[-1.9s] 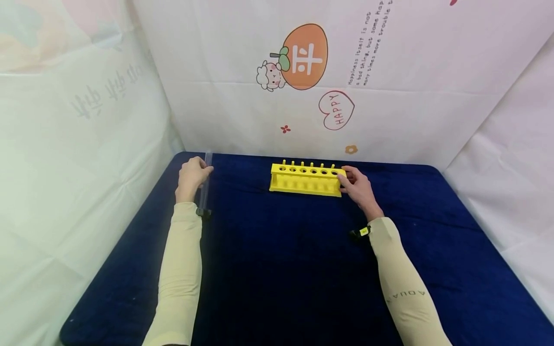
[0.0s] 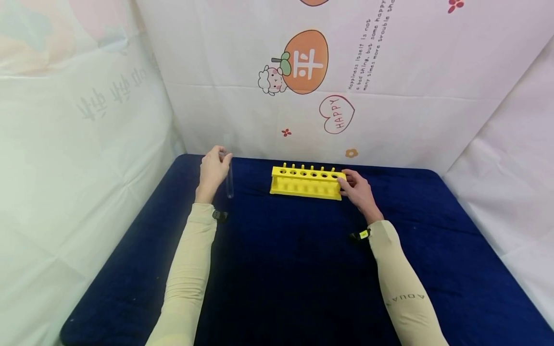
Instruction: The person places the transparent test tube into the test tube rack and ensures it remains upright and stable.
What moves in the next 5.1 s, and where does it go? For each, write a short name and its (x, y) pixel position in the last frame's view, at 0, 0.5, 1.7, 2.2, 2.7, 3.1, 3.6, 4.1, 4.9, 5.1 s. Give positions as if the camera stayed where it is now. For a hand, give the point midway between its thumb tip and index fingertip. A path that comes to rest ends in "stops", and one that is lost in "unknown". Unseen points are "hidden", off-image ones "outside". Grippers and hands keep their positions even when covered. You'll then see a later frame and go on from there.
transparent test tube: (229, 166) (234, 165) (244, 155) (249, 150) (256, 144) (260, 141) (266, 140) (271, 142) (279, 143) (281, 144)
left hand: (234, 152) (240, 153) (250, 141) (256, 137) (263, 132) (267, 128) (273, 127) (279, 127) (286, 129) (287, 130)

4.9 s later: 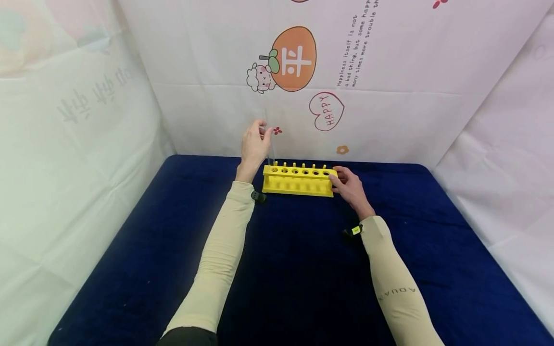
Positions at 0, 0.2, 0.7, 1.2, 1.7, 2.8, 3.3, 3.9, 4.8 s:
transparent test tube: (268, 141) (271, 142) (272, 146) (274, 154) (274, 155) (274, 158) stops
left hand: (275, 127) (277, 128) (280, 133) (282, 140) (281, 142) (282, 146) (283, 148) (283, 150) (282, 155)

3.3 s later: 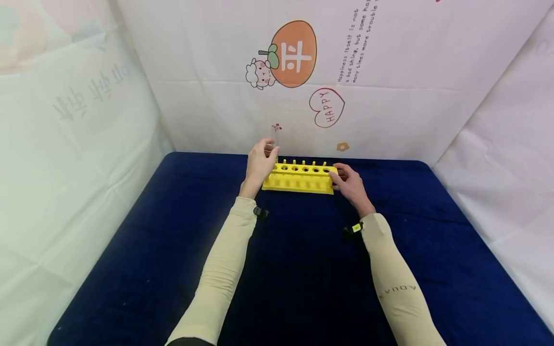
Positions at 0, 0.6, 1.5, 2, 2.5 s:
left hand: (282, 145) (283, 147) (282, 153) (281, 156) (277, 160)

